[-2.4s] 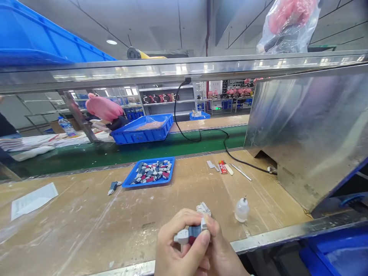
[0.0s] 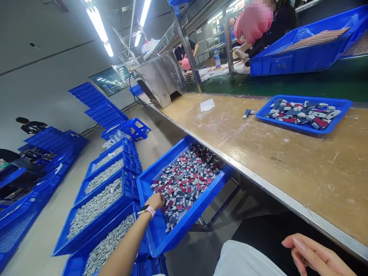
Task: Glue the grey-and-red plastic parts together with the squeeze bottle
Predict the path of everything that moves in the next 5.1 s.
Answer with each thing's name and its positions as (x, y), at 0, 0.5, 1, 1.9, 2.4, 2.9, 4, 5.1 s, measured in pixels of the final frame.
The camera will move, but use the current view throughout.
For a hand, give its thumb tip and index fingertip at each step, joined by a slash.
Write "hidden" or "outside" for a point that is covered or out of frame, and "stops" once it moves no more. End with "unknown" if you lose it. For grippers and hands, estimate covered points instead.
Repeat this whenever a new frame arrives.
handful of grey-and-red plastic parts: hidden hidden (174, 212) (253, 234) (306, 273) outside (315, 267) hidden
grey-and-red plastic part: hidden hidden hidden hidden (359, 264) outside outside hidden
left hand: (171, 200)/(168, 199) (177, 212)/(173, 208) (180, 215)/(176, 212) (249, 231)/(256, 231) outside/(282, 227) (290, 266)/(283, 224) (284, 213)/(311, 216) (175, 206)/(174, 204)

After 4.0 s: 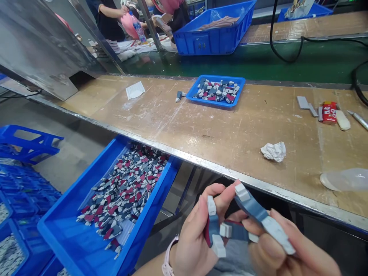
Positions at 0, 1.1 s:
left hand: (202, 194)/(219, 187) (122, 230)/(119, 228)
right hand: (248, 229)/(247, 210) (195, 213)/(192, 201)

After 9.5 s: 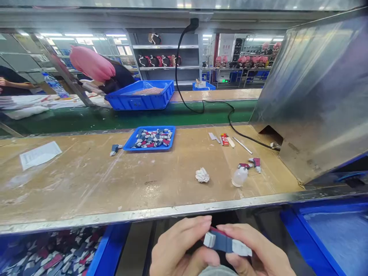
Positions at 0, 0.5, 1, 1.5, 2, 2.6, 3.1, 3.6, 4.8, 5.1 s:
translucent squeeze bottle: (240, 176) (240, 176) (240, 176) (240, 176) (240, 176) (240, 176) (240, 176) (244, 182) (232, 185) (231, 186)
grey-and-red plastic part: (225, 243) (216, 232) (194, 204) (211, 215) (215, 215) (220, 214) (201, 192) (201, 187) (203, 190) (203, 192)

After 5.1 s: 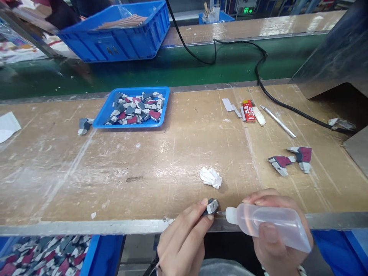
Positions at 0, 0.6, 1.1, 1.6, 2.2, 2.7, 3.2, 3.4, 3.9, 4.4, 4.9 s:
translucent squeeze bottle: (270, 225) (270, 222) (293, 244) (302, 256) (311, 260) (297, 248) (291, 242) (295, 244) (318, 248) (314, 194) (269, 188)
grey-and-red plastic part: (211, 208) (211, 208) (215, 215) (212, 212) (216, 208) (215, 205) (214, 205) (214, 204) (212, 205) (207, 212) (214, 271)
left hand: (201, 223)/(215, 221) (202, 225)/(213, 221) (207, 226)/(215, 235) (206, 221)/(214, 214) (213, 219)/(213, 218) (210, 213)/(212, 218) (206, 210)/(208, 217) (206, 208)/(211, 213) (206, 208)/(207, 217) (205, 221)/(207, 210) outside/(212, 264)
right hand: (258, 223)/(259, 209) (262, 215)/(261, 209) (297, 246)/(283, 224) (292, 253)/(282, 227) (282, 248)/(284, 229) (263, 243)/(276, 221) (258, 236)/(268, 217) (261, 236)/(269, 219) (274, 230)/(295, 217) (341, 195)/(294, 167) (253, 198)/(275, 168)

